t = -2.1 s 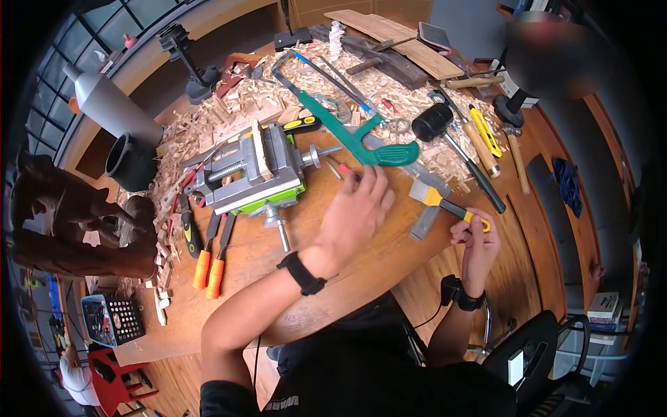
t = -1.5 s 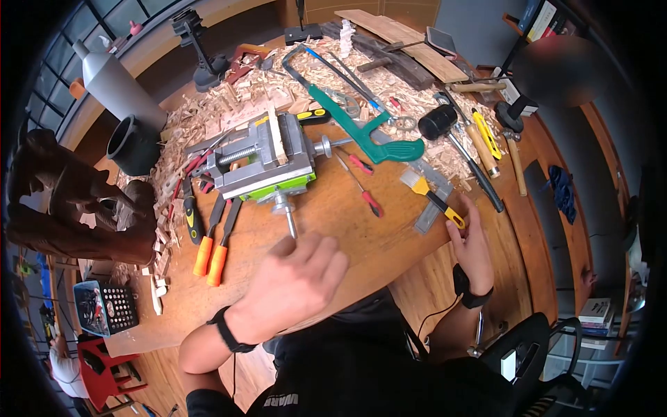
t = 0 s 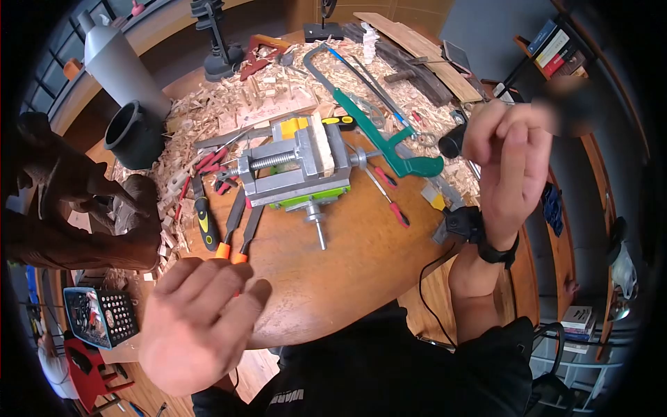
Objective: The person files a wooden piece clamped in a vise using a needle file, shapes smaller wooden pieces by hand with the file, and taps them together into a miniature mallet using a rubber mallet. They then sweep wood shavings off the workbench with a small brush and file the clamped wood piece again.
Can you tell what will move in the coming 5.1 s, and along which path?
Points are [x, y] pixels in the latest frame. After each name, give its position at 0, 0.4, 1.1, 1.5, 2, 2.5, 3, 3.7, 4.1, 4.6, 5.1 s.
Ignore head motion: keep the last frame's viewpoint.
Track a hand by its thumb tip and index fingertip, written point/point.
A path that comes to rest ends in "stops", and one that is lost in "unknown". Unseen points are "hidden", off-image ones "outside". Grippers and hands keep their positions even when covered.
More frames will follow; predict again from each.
left hand: [250, 314]/[255, 288] [236, 320]/[224, 284] [216, 263]/[206, 228] [222, 225]/[211, 199] [188, 221]/[178, 198] [173, 235]/[161, 207] unknown
right hand: [523, 124]/[500, 145] [598, 101]/[548, 113] [587, 117]/[536, 116] [577, 95]/[547, 116] [530, 61]/[510, 43] [494, 49]/[488, 44] [488, 53]/[489, 49] [492, 49]/[492, 45] [533, 54]/[505, 72] [549, 67]/[511, 77] [527, 53]/[500, 73]

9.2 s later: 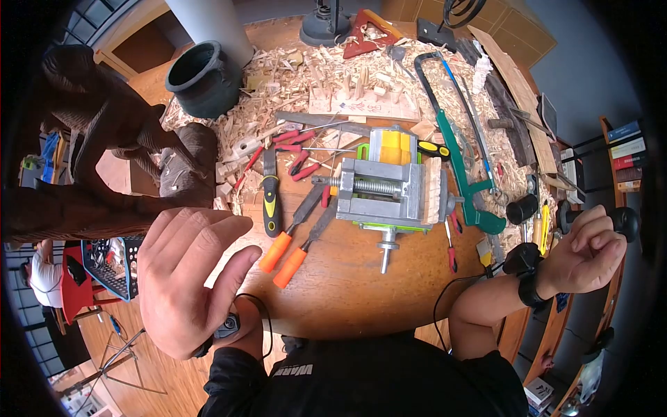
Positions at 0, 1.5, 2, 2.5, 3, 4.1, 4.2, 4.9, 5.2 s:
red-handled needle file: [450, 243] [450, 243] [450, 243] [450, 243] [451, 242] [487, 156] [482, 156] [473, 173] [455, 186]
left hand: [254, 255]/[240, 227] [242, 257]/[234, 227] [244, 255]/[233, 227] [239, 256]/[233, 231] [206, 262]/[213, 240] [342, 220]/[353, 188] [341, 216]/[355, 177] [326, 220]/[332, 185] [342, 230]/[350, 198]
right hand: [616, 246]/[593, 247] [620, 249]/[594, 247] [620, 250]/[594, 246] [621, 263]/[595, 259] [453, 263]/[465, 254] [520, 128]/[509, 130] [513, 130]/[505, 131] [496, 169]/[497, 172] [482, 204]/[482, 203]

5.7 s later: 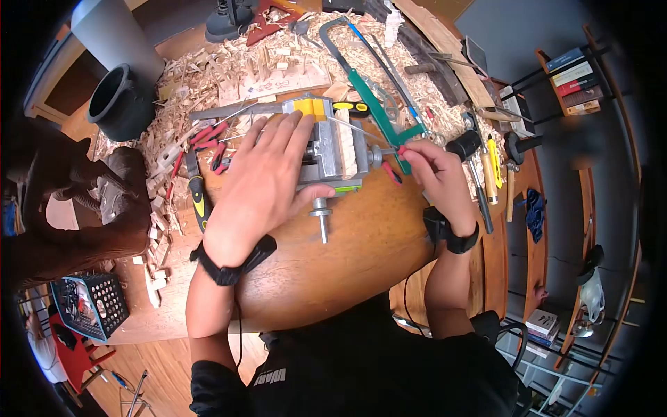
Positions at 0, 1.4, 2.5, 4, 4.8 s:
red-handled needle file: [379, 140] [358, 158] [359, 147] [365, 143] [365, 142]
left hand: [327, 185]/[309, 118] [341, 193]/[317, 125] [341, 191]/[320, 121] [347, 192]/[327, 123] [349, 190]/[327, 121]
right hand: [407, 158]/[404, 155] [399, 190]/[382, 158] [383, 178]/[375, 149] [381, 178]/[374, 146] [379, 175]/[373, 146]

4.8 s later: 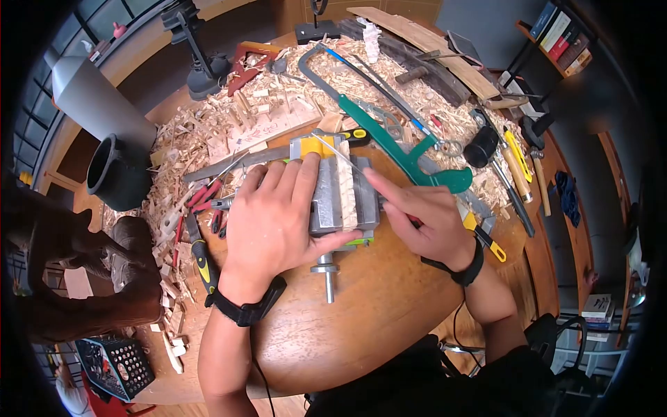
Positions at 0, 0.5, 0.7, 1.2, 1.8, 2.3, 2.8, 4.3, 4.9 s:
red-handled needle file: [357, 169] [376, 184] [363, 173] [384, 184] [373, 178] [382, 186] [370, 180] [379, 184] [372, 178]
right hand: [390, 206]/[371, 172] [401, 215]/[385, 181] [397, 209]/[375, 177] [413, 211]/[391, 182] [411, 211]/[386, 182] [413, 214]/[388, 188] [406, 211]/[383, 188] [404, 209]/[385, 182] [406, 206]/[384, 180]

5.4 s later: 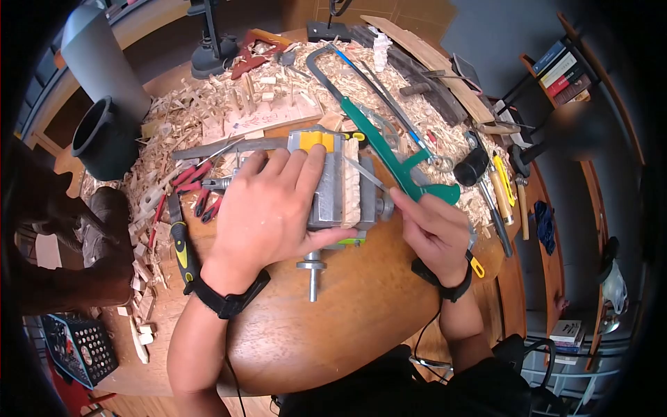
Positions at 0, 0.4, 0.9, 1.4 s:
red-handled needle file: [384, 187] [378, 183] [381, 186] [374, 177]

